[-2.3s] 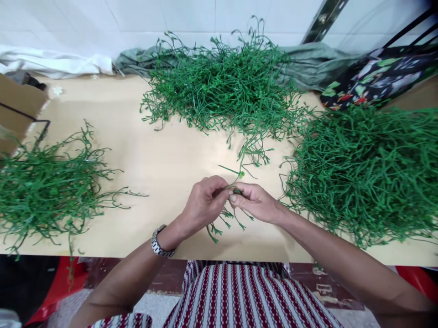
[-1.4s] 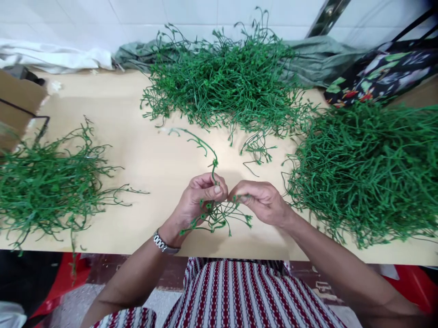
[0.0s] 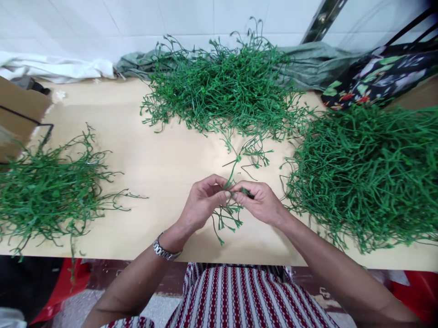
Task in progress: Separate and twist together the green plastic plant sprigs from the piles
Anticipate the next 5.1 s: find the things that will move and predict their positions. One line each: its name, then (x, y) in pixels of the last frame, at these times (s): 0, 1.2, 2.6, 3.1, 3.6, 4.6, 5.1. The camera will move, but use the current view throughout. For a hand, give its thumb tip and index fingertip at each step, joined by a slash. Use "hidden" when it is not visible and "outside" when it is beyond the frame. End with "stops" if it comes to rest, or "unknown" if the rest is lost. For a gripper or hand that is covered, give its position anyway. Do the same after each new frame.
green plastic sprig with long stem: (228, 185) (214, 182) (209, 170) (206, 177) (223, 164) (230, 193) (230, 197)
left hand: (233, 195)/(229, 189) (227, 189)/(220, 187) (218, 174)/(211, 175) (215, 175)/(207, 177) (232, 173)/(224, 174) (225, 196)/(223, 200) (221, 206)/(224, 211)

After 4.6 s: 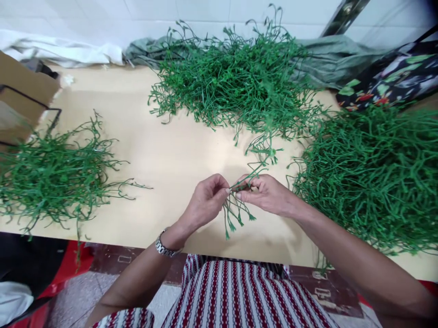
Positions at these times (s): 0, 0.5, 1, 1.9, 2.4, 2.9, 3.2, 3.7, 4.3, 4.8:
green plastic sprig with long stem: (236, 189) (235, 193) (238, 216) (236, 198) (230, 191) (231, 190) (238, 200) (239, 201) (227, 183) (238, 185)
small bundle of green plastic stem tips: hidden hidden hidden hidden (239, 199) (240, 202) (240, 213) hidden hidden (237, 206)
left hand: (231, 191)/(229, 194) (225, 200)/(228, 205) (224, 215)/(224, 222) (227, 199)/(226, 203) (228, 202)/(224, 198) (227, 205)/(222, 207) (232, 217)/(219, 221) (229, 217)/(221, 223) (221, 203)/(217, 213) (231, 199)/(223, 207)
right hand: (238, 196)/(233, 197) (236, 199)/(233, 204) (245, 203)/(247, 210) (226, 206)/(233, 214) (227, 207)/(231, 214) (231, 206)/(233, 214) (229, 218)/(244, 224) (230, 220)/(237, 228) (239, 195)/(241, 207) (222, 214)/(229, 218)

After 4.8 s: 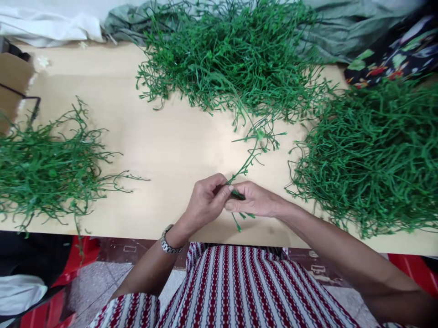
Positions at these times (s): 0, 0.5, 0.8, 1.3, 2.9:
green plastic sprig with long stem: (238, 173) (214, 153) (215, 139) (216, 151) (217, 163)
small bundle of green plastic stem tips: (237, 194) (237, 199) (252, 182) (287, 192) (253, 197)
left hand: (232, 188)/(223, 196) (225, 162)/(217, 169) (235, 158)/(230, 162) (231, 167)/(223, 178) (235, 176)/(231, 185)
right hand: (223, 203)/(230, 206) (226, 201)/(234, 210) (243, 187)/(249, 196) (280, 194)/(282, 199) (241, 197)/(237, 205)

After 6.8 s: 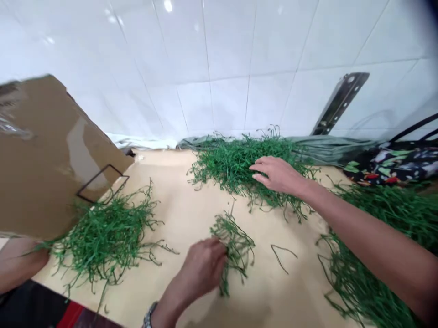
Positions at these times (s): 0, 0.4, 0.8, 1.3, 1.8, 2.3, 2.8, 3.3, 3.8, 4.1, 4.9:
branched green plastic sprig: (233, 246) (234, 231) (234, 231) (234, 231) (234, 275) (247, 288) (266, 287) (248, 272) (260, 274) (254, 284) (283, 297)
loose pile of branched green plastic sprigs: (248, 166) (246, 165) (237, 194) (258, 194) stops
left hand: (220, 252)/(219, 266) (202, 149)/(201, 150) (215, 162)/(215, 160) (201, 180)/(200, 176) (221, 271)/(222, 278) (234, 292)/(235, 298) (258, 283)/(260, 293) (229, 244)/(228, 239) (251, 290)/(255, 282) (257, 280)/(256, 283) (270, 288)/(268, 288)
right hand: (254, 172)/(249, 166) (229, 160)/(232, 152) (230, 186)/(224, 171) (254, 203)/(254, 199) (287, 283)/(283, 282) (266, 279)/(262, 281) (280, 284)/(271, 282) (295, 296)/(285, 296) (292, 279)/(285, 281) (286, 252)/(279, 245) (299, 325)/(282, 290)

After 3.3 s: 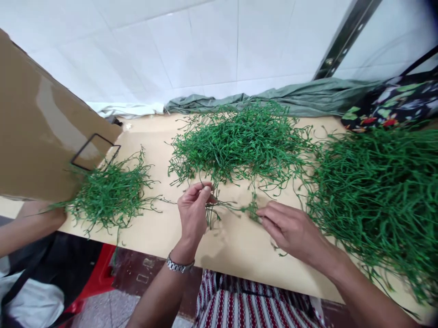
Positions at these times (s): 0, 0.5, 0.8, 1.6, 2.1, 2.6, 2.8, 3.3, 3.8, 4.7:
branched green plastic sprig: (227, 206) (238, 207) (232, 213) (255, 220) (259, 222) (268, 225) (267, 218) (263, 223) (261, 229) (268, 243)
left hand: (211, 187)/(211, 184) (230, 219)/(233, 213) (235, 211)/(235, 214) (246, 216)/(245, 217) (255, 221)/(246, 208) (257, 225)/(261, 222) (258, 223)/(263, 220) (255, 227)/(260, 238) (256, 222)/(259, 226) (274, 233)/(270, 240)
right hand: (265, 219)/(258, 221) (265, 207)/(259, 211) (261, 187)/(256, 184) (263, 233)/(256, 216) (258, 230)/(251, 218) (268, 222)/(254, 220) (262, 224)/(254, 221) (271, 227)/(269, 239) (272, 230)/(262, 230) (267, 243)/(276, 250)

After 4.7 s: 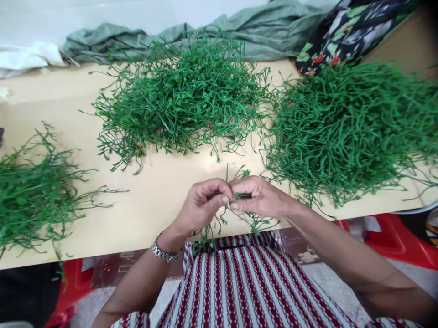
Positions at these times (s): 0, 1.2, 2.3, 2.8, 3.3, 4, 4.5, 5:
branched green plastic sprig: (230, 208) (227, 205) (232, 190) (232, 187) (235, 191) (230, 178) (236, 177) (235, 184)
small bundle of green plastic stem tips: (242, 195) (240, 193) (244, 184) (244, 183) (243, 190) (307, 164) (246, 178) (250, 177)
left hand: (234, 197)/(231, 204) (227, 188)/(223, 191) (234, 181)/(230, 179) (226, 175)/(222, 176) (232, 175)/(225, 178) (229, 163)/(227, 167) (237, 160)/(233, 163) (244, 181)/(236, 176)
right hand: (230, 207)/(239, 211) (224, 200)/(234, 208) (231, 189)/(236, 194) (232, 188)/(235, 194) (232, 191)/(235, 198) (289, 161)/(280, 166) (235, 180)/(235, 178) (237, 187)/(238, 182)

